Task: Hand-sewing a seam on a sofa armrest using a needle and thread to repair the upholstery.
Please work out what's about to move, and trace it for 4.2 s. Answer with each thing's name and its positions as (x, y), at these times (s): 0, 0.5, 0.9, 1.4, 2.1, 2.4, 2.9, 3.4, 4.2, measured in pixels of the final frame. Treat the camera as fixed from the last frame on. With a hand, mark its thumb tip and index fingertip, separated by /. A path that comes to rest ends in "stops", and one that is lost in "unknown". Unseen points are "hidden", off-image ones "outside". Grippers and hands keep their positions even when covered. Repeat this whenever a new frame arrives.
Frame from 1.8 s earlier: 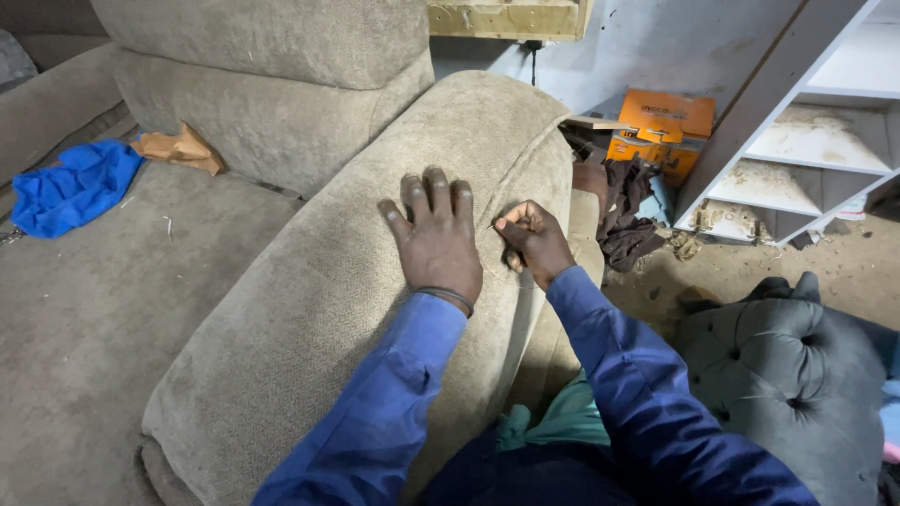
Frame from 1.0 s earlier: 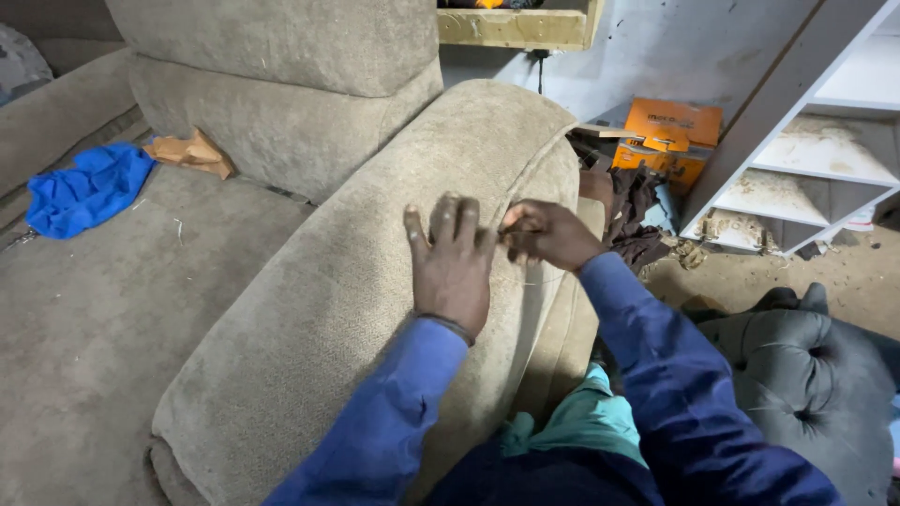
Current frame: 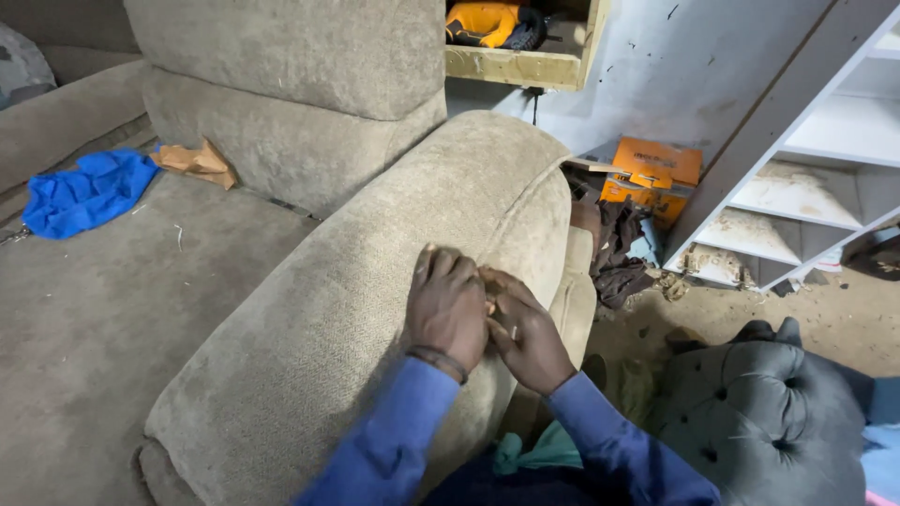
curved sewing needle with thread: (487, 292) (543, 253) (634, 261) (514, 253) (503, 251) (499, 255) (502, 251) (499, 254) (494, 258)
left hand: (494, 303)/(479, 289) (537, 305)/(526, 304) (515, 316)/(474, 341) (470, 370)/(461, 374) (492, 376)/(485, 390) (514, 398)/(504, 398) (461, 275)/(452, 228) (455, 263)/(453, 203) (454, 272)/(455, 207)
right hand: (483, 320)/(477, 291) (561, 256)/(546, 266) (637, 258)/(633, 268) (537, 245)/(535, 252) (508, 247)/(508, 248) (509, 247)/(505, 255) (513, 250)/(510, 252) (515, 249)/(511, 250) (506, 259)/(499, 258)

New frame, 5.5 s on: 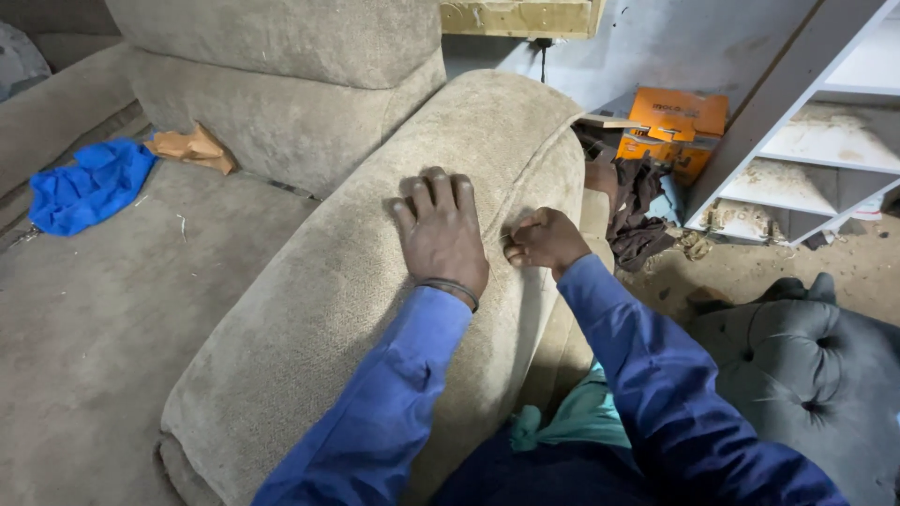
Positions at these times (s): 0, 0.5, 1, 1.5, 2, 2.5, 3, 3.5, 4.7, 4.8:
curved sewing needle with thread: (508, 233) (500, 235) (503, 232) (494, 238) (499, 231) (497, 233) (490, 263) (609, 205) (559, 271) (563, 269)
left hand: (462, 241)/(454, 185) (459, 238)/(453, 183) (473, 242)/(453, 181) (458, 233)/(458, 185) (478, 259)/(485, 256) (485, 250)/(490, 241) (486, 275)/(476, 270) (568, 333)/(541, 335) (527, 292)/(517, 307) (526, 294)/(507, 319)
right hand: (505, 236)/(509, 231) (501, 240)/(507, 234) (504, 235)/(508, 228) (504, 242)/(499, 237) (515, 222)/(522, 228) (500, 255)/(507, 227) (486, 285)/(482, 286) (623, 206)/(609, 213) (555, 271)/(545, 271) (561, 265)/(550, 262)

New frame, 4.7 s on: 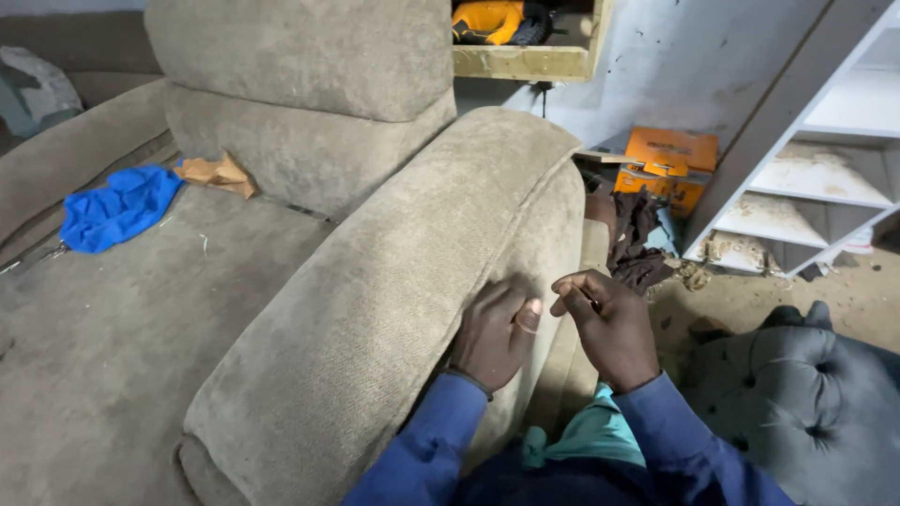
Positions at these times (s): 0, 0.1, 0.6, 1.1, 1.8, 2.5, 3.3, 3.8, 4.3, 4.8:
curved sewing needle with thread: (565, 285) (568, 284) (523, 260) (517, 254) (510, 256) (509, 255) (505, 256) (511, 258) (503, 258) (499, 285)
left hand: (537, 301)/(527, 316) (535, 305)/(517, 328) (522, 346)/(513, 349) (522, 354)/(510, 355) (522, 353)/(513, 353) (520, 354)/(510, 357) (520, 357)/(513, 357) (525, 361)/(534, 321) (498, 274)/(499, 271) (504, 291)/(490, 274)
right hand: (561, 285)/(552, 286) (566, 281)/(556, 278) (538, 258)/(533, 266) (531, 256)/(523, 260) (524, 255)/(517, 263) (523, 256)/(515, 261) (515, 264)/(509, 263) (522, 263)/(525, 257) (505, 251)/(512, 253) (496, 299)/(498, 273)

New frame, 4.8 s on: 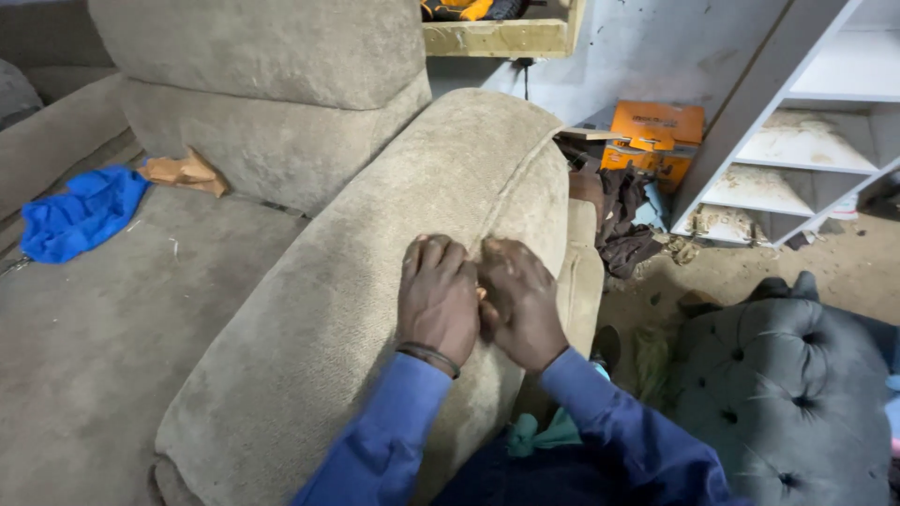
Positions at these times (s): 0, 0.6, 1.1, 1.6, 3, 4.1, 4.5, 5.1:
curved sewing needle with thread: (480, 284) (513, 269) (608, 264) (482, 292) (497, 260) (490, 248) stops
left hand: (485, 289)/(470, 272) (505, 269)/(504, 278) (521, 335)/(483, 361) (518, 382)/(495, 402) (511, 327)/(497, 340) stops
right hand: (477, 299)/(478, 271) (531, 270)/(517, 282) (616, 264)/(615, 272) (486, 297)/(493, 292) (513, 247)/(509, 248) (501, 243)/(497, 246) (493, 247)/(492, 249) (498, 250)/(497, 250)

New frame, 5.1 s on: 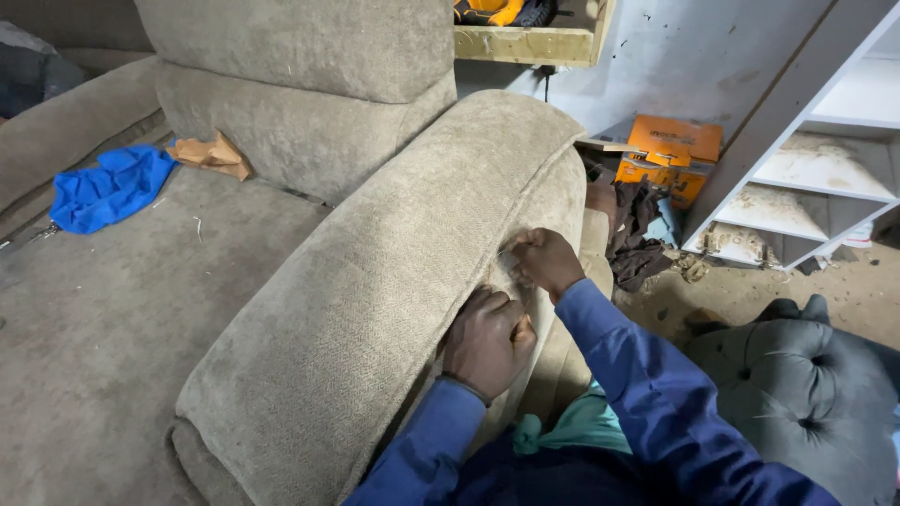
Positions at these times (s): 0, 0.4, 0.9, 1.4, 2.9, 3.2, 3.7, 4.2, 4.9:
left hand: (526, 319)/(512, 328) (526, 320)/(511, 329) (526, 321)/(512, 330) (527, 321)/(512, 330) (486, 278)/(488, 278) (487, 285)/(484, 279) (484, 297)/(484, 276) (490, 284)/(490, 271) (491, 270)/(487, 273)
right hand: (516, 248)/(514, 248) (518, 246)/(522, 247) (514, 252)/(515, 254) (510, 254)/(512, 255) (520, 249)/(532, 254) (528, 250)/(535, 252) (526, 242)/(535, 244) (513, 253)/(518, 252) (504, 258)/(510, 243)

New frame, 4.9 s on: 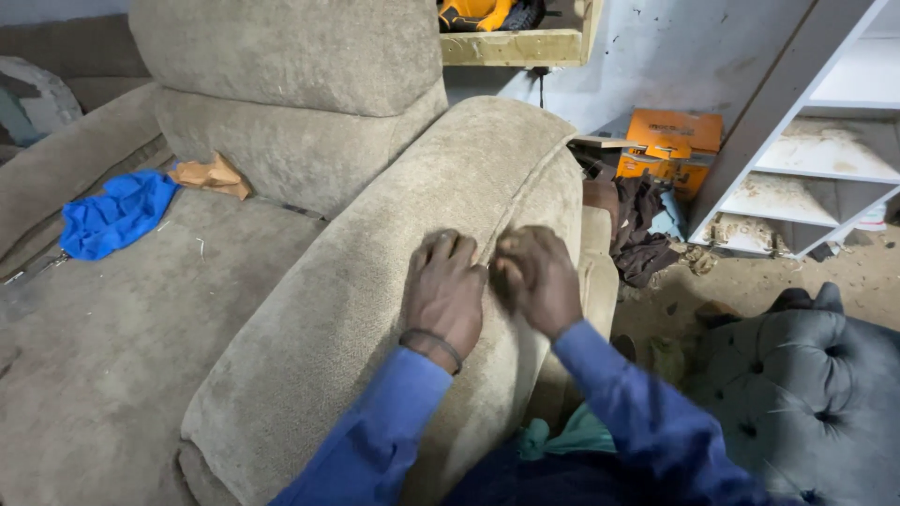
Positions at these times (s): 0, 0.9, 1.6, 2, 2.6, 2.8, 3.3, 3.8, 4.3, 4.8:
curved sewing needle with thread: (489, 261) (596, 227) (509, 262) (500, 261) (499, 261) (496, 261) (494, 260) (493, 256) (490, 259) (501, 254)
left hand: (482, 279)/(479, 281) (538, 347)/(516, 341) (460, 358)/(456, 367) (468, 363)/(461, 369) (484, 374)/(474, 378) (486, 375)/(477, 378) (489, 379)/(484, 380) (495, 384)/(486, 384) (553, 354)/(523, 341) (483, 277)/(485, 272)
right hand: (496, 265)/(502, 250) (605, 227)/(599, 229) (527, 261)/(517, 267) (524, 267)/(517, 268) (513, 259)/(506, 266) (514, 262)/(506, 265) (506, 264)/(499, 263) (503, 252)/(500, 261) (498, 256)/(495, 264) (511, 257)/(515, 247)

